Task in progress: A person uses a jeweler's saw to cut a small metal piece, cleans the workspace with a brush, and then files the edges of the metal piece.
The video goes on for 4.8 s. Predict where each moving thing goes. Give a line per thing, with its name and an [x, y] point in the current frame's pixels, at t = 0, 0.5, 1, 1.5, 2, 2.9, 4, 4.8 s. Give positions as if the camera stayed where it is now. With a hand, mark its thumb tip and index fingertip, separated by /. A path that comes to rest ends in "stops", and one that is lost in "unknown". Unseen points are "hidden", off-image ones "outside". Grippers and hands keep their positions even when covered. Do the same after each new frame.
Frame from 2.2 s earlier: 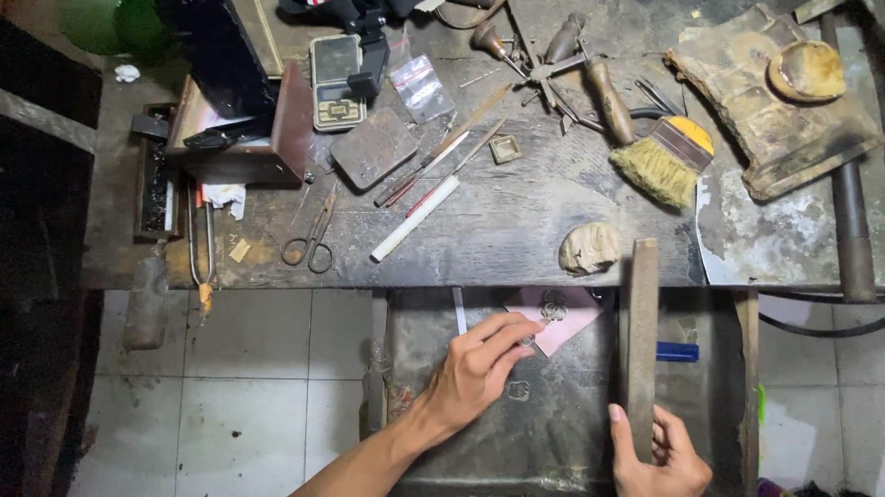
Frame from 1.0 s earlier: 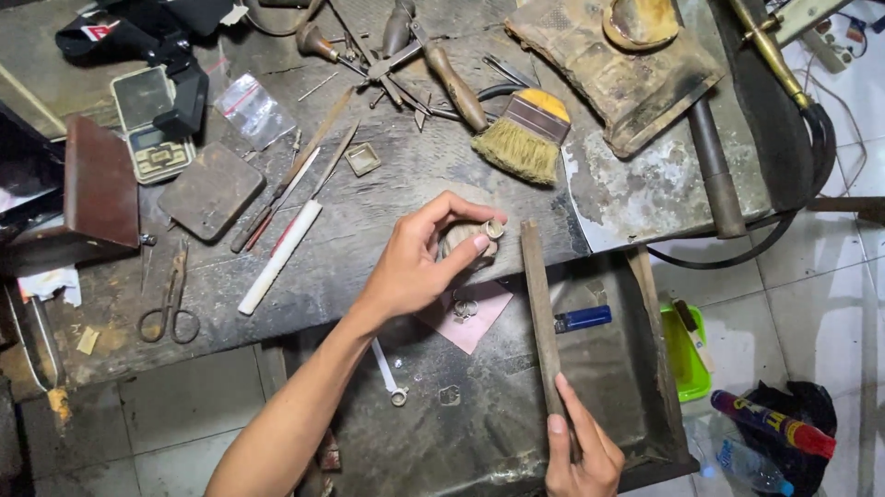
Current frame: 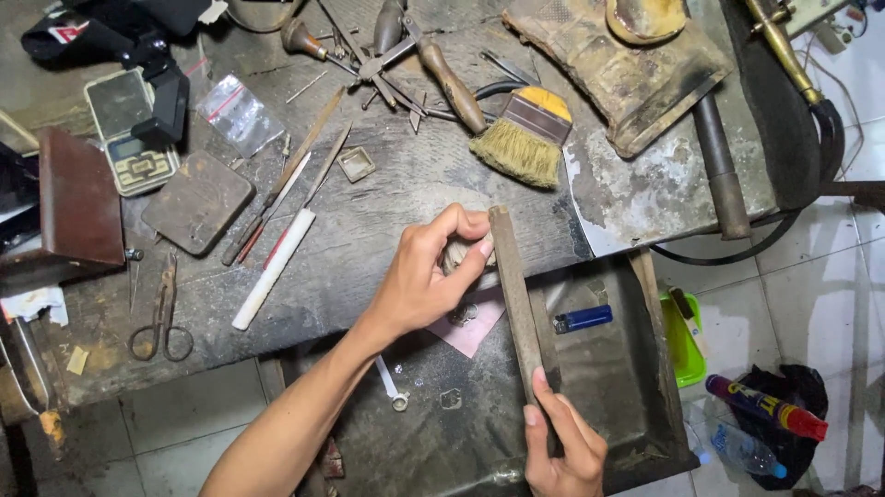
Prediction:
large flat metal file: [520, 315] [505, 227] [569, 235] [559, 261] [528, 201] [516, 297] [525, 332] [490, 138]
yellow-topped bristle brush: [526, 134] [526, 134] [526, 134] [514, 122] [447, 112] stops
right hand: [532, 408]/[537, 377] [519, 336]/[527, 298] [581, 349]/[590, 302] [575, 360]/[579, 315] [556, 300]/[549, 261] [524, 399]/[531, 364] [531, 431]/[542, 399] [503, 263]/[506, 226]

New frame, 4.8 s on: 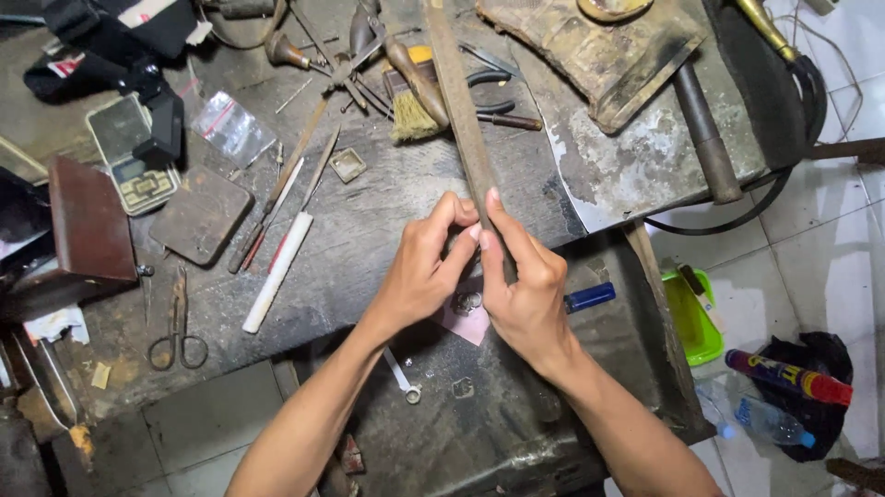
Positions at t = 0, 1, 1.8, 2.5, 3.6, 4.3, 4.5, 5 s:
large flat metal file: [460, 110] [469, 126] [516, 296] [513, 190] [467, 131] [522, 323] [506, 268] [468, 136]
right hand: [486, 232]/[486, 196] [490, 249]/[500, 210] [529, 387]/[540, 349] [524, 303]/[537, 264] [496, 247]/[496, 212] [541, 410]/[547, 377] [521, 360]/[529, 322] [494, 244]/[491, 210]

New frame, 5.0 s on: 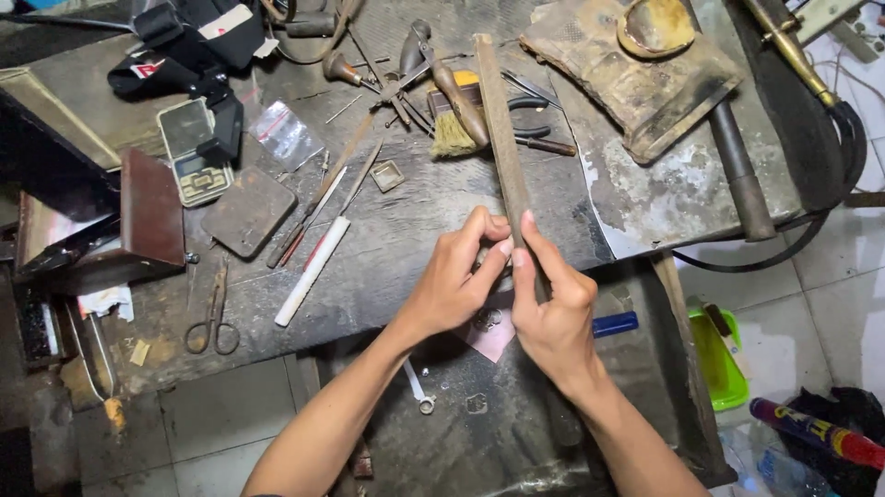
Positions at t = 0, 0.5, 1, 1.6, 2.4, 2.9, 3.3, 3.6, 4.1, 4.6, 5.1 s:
large flat metal file: [505, 149] [555, 326] [534, 273] [517, 181] [531, 252] [505, 160] [560, 332] [538, 314] [508, 149] [555, 315] [535, 279]
right hand: [522, 253]/[521, 220] [573, 418]/[577, 387] [547, 363]/[553, 334] [536, 285]/[540, 248] [546, 351]/[553, 317] [525, 255]/[524, 223] [572, 421]/[583, 385] [553, 406]/[561, 370] [521, 253]/[528, 217] [569, 412]/[579, 376] [548, 369]/[555, 331]

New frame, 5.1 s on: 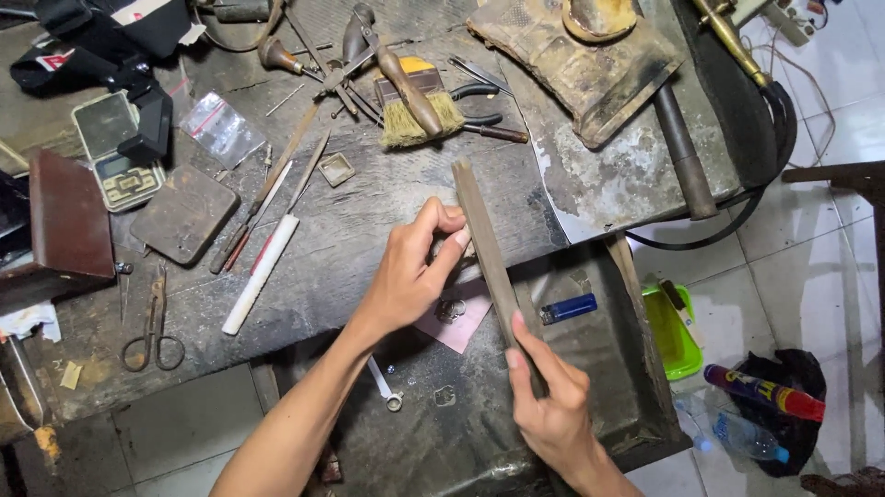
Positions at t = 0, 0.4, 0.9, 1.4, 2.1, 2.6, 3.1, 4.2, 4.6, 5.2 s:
large flat metal file: [494, 269] [453, 158] [510, 267] [495, 273] [499, 198] [504, 313] [462, 171] [491, 260] [452, 158] [518, 324]
right hand: [511, 359]/[516, 321] [480, 257]/[477, 225] [530, 370]/[542, 334] [514, 363]/[520, 324] [519, 312]/[529, 274] [524, 405]/[532, 371] [492, 282]/[489, 252] [513, 357]/[519, 319] [483, 258]/[480, 223] [537, 414]/[544, 380]

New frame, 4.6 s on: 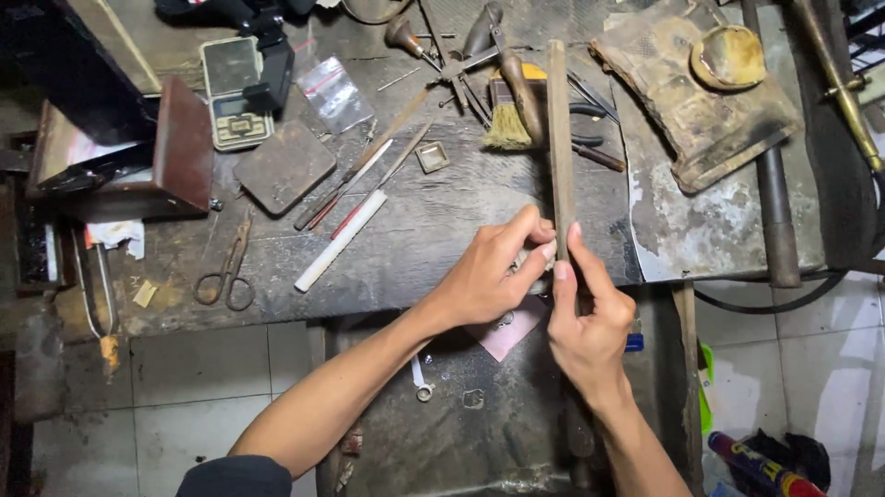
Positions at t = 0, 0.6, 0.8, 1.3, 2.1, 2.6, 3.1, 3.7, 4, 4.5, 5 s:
large flat metal file: [561, 159] [572, 336] [565, 344] [561, 211] [567, 319] [560, 218] [574, 176] [566, 326] [564, 211] [584, 200] [563, 329]
right hand: [567, 263]/[573, 228] [575, 427]/[588, 396] [566, 429]/[581, 399] [566, 335]/[581, 300] [568, 418]/[586, 383] [563, 344]/[578, 308] [574, 281]/[583, 244] [566, 416]/[581, 383] [564, 319]/[578, 282] [583, 308]/[589, 274] [563, 418]/[580, 386]

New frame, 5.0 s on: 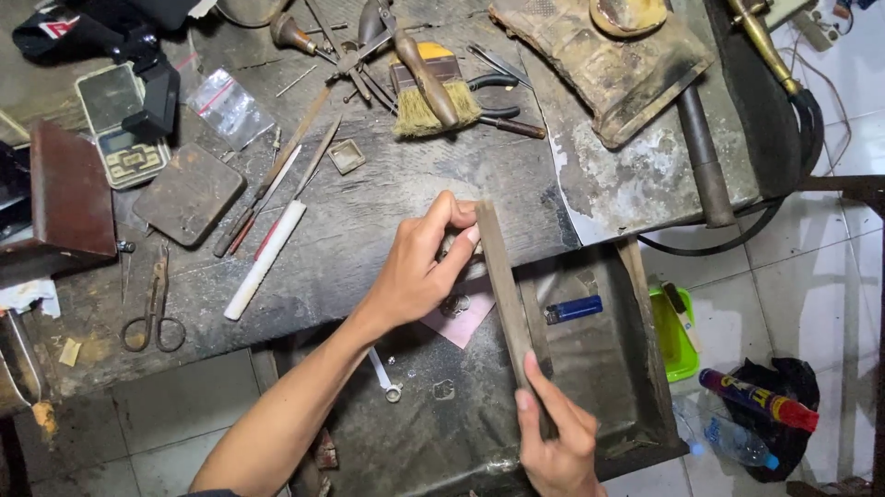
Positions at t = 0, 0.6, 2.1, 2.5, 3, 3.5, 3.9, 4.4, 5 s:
large flat metal file: [510, 306] [464, 136] [529, 200] [510, 313] [468, 146] [518, 312] [487, 199] [487, 149] [503, 293]
right hand: [522, 395]/[534, 360] [492, 245]/[489, 214] [539, 317]/[551, 280] [526, 403]/[537, 368] [494, 259]/[500, 218] [531, 408]/[542, 371] [507, 334]/[514, 298] [503, 266]/[508, 229] [516, 383]/[529, 348]

